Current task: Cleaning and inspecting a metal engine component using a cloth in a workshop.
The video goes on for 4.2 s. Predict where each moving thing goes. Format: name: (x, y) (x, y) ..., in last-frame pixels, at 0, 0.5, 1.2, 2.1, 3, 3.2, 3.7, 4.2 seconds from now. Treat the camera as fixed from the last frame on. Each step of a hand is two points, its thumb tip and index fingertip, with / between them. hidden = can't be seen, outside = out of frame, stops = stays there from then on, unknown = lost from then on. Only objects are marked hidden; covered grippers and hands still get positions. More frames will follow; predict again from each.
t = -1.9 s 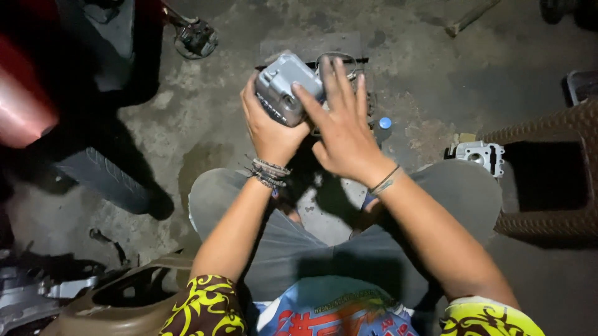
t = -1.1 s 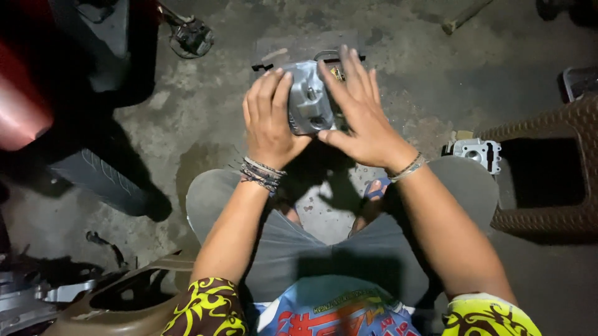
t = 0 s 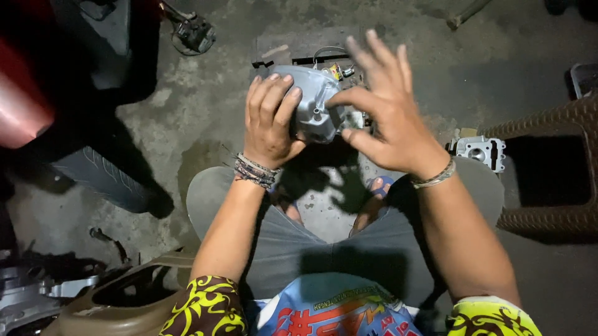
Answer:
left hand: (314, 122)/(299, 90) (317, 127)/(307, 89) (322, 126)/(298, 83) (311, 116)/(312, 101) (311, 115)/(301, 95) (308, 112)/(289, 90) (315, 114)/(282, 81) (324, 122)/(284, 76)
right hand: (338, 128)/(331, 110) (347, 118)/(337, 89) (360, 119)/(329, 87) (361, 114)/(339, 67) (360, 110)/(332, 86) (359, 115)/(336, 90) (358, 110)/(331, 68) (359, 107)/(340, 61)

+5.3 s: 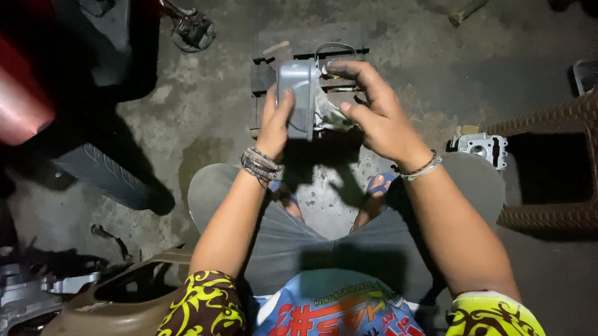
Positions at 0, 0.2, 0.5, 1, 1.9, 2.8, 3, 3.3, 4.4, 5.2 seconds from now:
grey metal cylinder head cover: (297, 99) (303, 99) (309, 96) (299, 87) (283, 83) (300, 86) (308, 91) (319, 97) (320, 105) (325, 114)
left hand: (287, 96)/(284, 82) (277, 77)/(289, 75) (290, 89)/(301, 88) (292, 92)/(283, 82) (271, 89)/(272, 84) (328, 111)/(273, 69) (330, 115)/(292, 78) (328, 131)/(311, 85) (336, 138)/(306, 84) (331, 148)/(311, 82)
right hand: (344, 109)/(334, 67) (335, 121)/(318, 84) (327, 120)/(317, 82) (306, 119)/(309, 67) (304, 134)/(292, 93) (333, 124)/(317, 88) (332, 122)/(320, 99) (328, 115)/(336, 104) (342, 106)/(331, 87) (349, 102)/(327, 93)

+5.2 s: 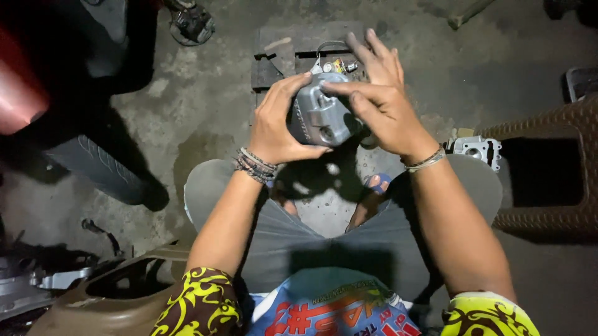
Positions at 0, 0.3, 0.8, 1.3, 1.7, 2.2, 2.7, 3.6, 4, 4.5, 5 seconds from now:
grey metal cylinder head cover: (323, 110) (326, 112) (321, 112) (307, 83) (314, 87) (324, 109) (309, 85) (326, 108) (326, 107) (320, 108) (310, 104)
left hand: (329, 145)/(310, 77) (326, 145)/(318, 81) (320, 142)/(316, 81) (320, 104)/(285, 58) (330, 113)/(292, 63) (332, 144)/(311, 78) (317, 113)/(289, 66) (335, 140)/(316, 87) (329, 138)/(309, 83) (334, 136)/(308, 91) (329, 134)/(293, 88)
right hand: (349, 97)/(326, 88) (351, 93)/(336, 100) (329, 98)/(342, 94) (311, 115)/(305, 76) (324, 105)/(320, 86) (344, 95)/(333, 99) (332, 102)/(327, 78) (352, 116)/(342, 103) (368, 110)/(350, 83) (331, 108)/(315, 79) (335, 104)/(319, 72)

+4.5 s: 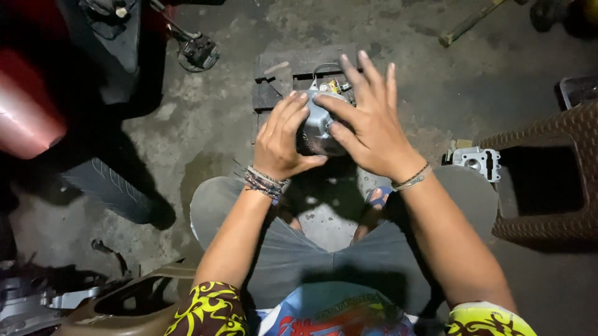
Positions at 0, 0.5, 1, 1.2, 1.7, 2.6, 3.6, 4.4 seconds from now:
grey metal cylinder head cover: (320, 123) (311, 120) (289, 96) (301, 107) (285, 98) (296, 108) (292, 95) (286, 98)
left hand: (334, 149)/(307, 108) (330, 148)/(293, 105) (311, 128)/(258, 82) (322, 138)/(272, 90) (309, 130)/(251, 84) (317, 140)/(265, 87) (287, 107)/(271, 89) (269, 99)/(288, 92)
right hand: (329, 123)/(314, 97) (333, 119)/(317, 91) (313, 142)/(299, 102) (311, 136)/(298, 95) (323, 127)/(305, 90) (325, 124)/(314, 77) (304, 130)/(301, 81) (286, 139)/(283, 95)

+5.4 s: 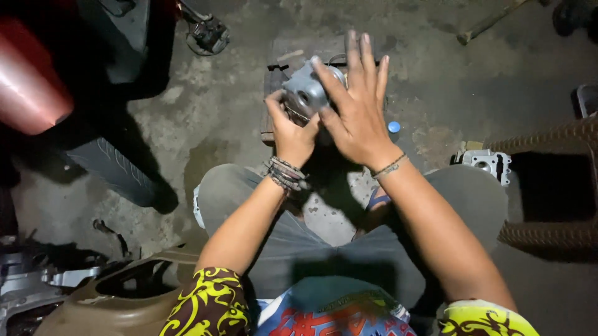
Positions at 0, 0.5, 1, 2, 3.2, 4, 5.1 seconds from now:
grey metal cylinder head cover: (309, 91) (313, 99) (330, 110) (327, 101) (324, 98) (314, 94) (291, 83)
left hand: (322, 115)/(286, 93) (334, 133)/(290, 80) (338, 138)/(314, 92) (326, 120)/(325, 84) (326, 116)/(314, 79) (331, 123)/(295, 76) (309, 112)/(263, 75)
right hand: (318, 107)/(314, 60) (333, 121)/(324, 76) (369, 87)/(354, 92) (324, 118)/(343, 84) (323, 128)/(341, 91) (342, 110)/(331, 72) (320, 132)/(319, 71)

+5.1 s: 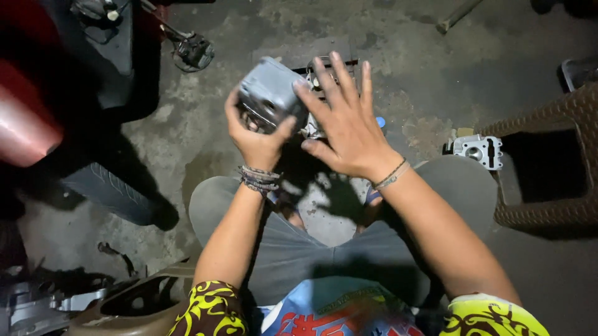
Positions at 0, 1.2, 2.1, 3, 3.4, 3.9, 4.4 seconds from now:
grey metal cylinder head cover: (271, 95) (233, 88) (263, 88) (299, 110) (301, 112) (312, 118) (311, 118)
dirty brown rag: hidden (362, 108) (365, 86) (332, 85) (336, 86) (343, 75) (360, 65)
left hand: (291, 122)/(243, 89) (206, 98)/(223, 80) (233, 94)/(251, 80) (267, 108)/(294, 94) (273, 107)/(300, 94) (289, 98)/(314, 91) (287, 107)/(298, 101)
right hand: (299, 143)/(295, 82) (371, 94)/(380, 81) (377, 66)/(378, 63) (341, 68)/(337, 72) (346, 71)/(344, 73) (358, 54)/(356, 57) (379, 46)/(380, 45)

